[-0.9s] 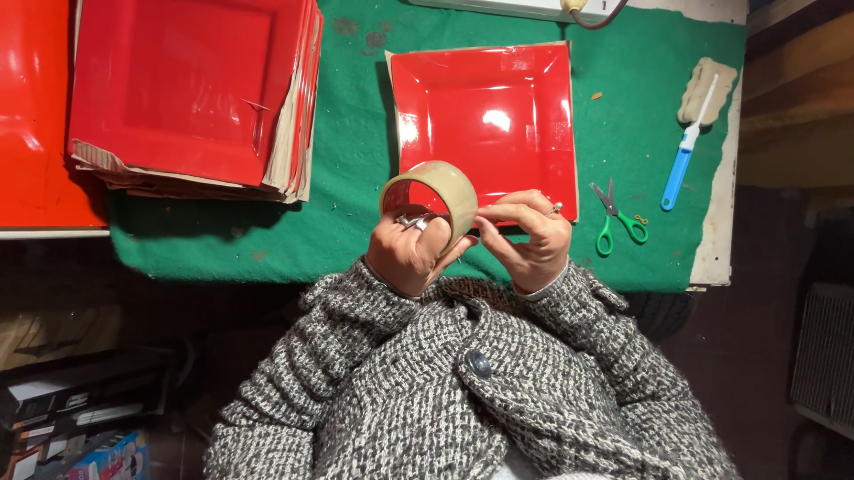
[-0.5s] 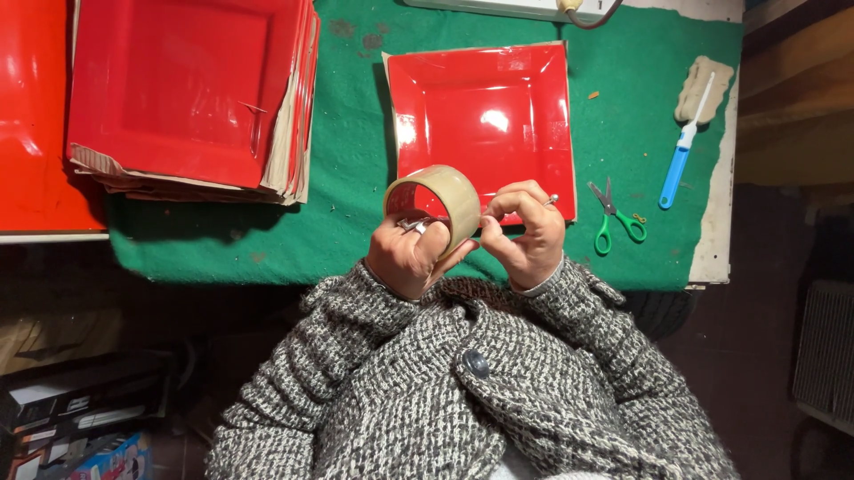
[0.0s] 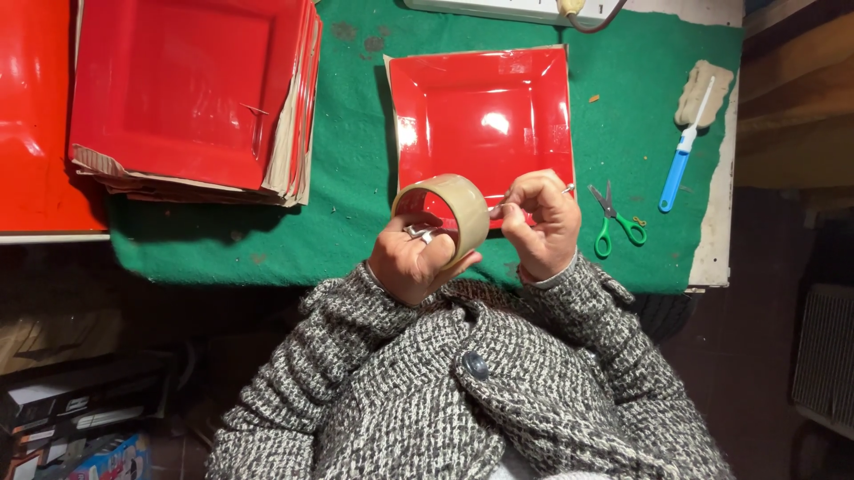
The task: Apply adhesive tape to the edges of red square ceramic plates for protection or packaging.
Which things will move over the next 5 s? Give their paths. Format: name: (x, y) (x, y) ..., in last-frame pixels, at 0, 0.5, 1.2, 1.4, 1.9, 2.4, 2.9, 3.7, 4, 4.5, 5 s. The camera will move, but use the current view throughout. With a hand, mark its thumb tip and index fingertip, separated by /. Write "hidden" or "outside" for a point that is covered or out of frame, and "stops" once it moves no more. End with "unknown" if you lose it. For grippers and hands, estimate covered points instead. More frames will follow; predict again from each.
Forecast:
roll of clear packing tape: (440, 219) (448, 238) (344, 214) (341, 226) stops
small strip of clear tape: (495, 211) (529, 187) (551, 167) (527, 183) (490, 222) (479, 223) (469, 213) (469, 216) (477, 209) (456, 218) hidden
left hand: (476, 256)/(454, 242) (458, 284)/(441, 273) (376, 247)/(361, 224) (411, 239)/(394, 209) (473, 240)/(477, 210) (464, 223)/(463, 217) (460, 225)/(467, 203) (463, 220)/(468, 213) (463, 210)/(472, 205) (445, 213)/(456, 206) (293, 211)/(298, 214)
right hand: (506, 208)/(510, 205) (549, 176)/(552, 171) (562, 175)/(565, 174) (543, 195)/(545, 191) (511, 233)/(512, 229) (493, 229)/(490, 208) (488, 228)/(471, 211) (482, 231)/(473, 221) (472, 222)/(490, 215) (471, 235)/(459, 220) (452, 250)/(448, 227)

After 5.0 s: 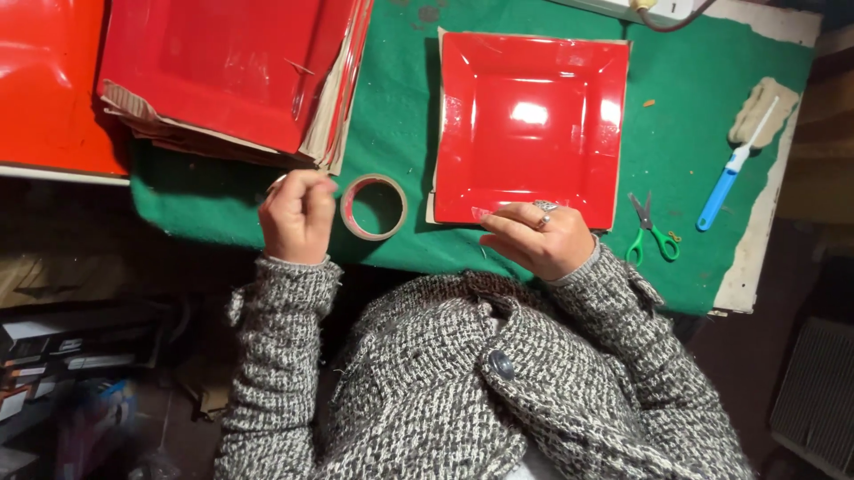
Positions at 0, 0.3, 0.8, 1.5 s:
roll of clear packing tape: (374, 207) (374, 207) (375, 210) (485, 208)
left hand: (325, 180)/(330, 185) (282, 202)/(290, 209) (292, 209)/(276, 213) (490, 262)/(461, 162)
right hand: (486, 242)/(486, 217) (433, 246)/(418, 217) (411, 231)/(402, 215) (515, 240)/(502, 229)

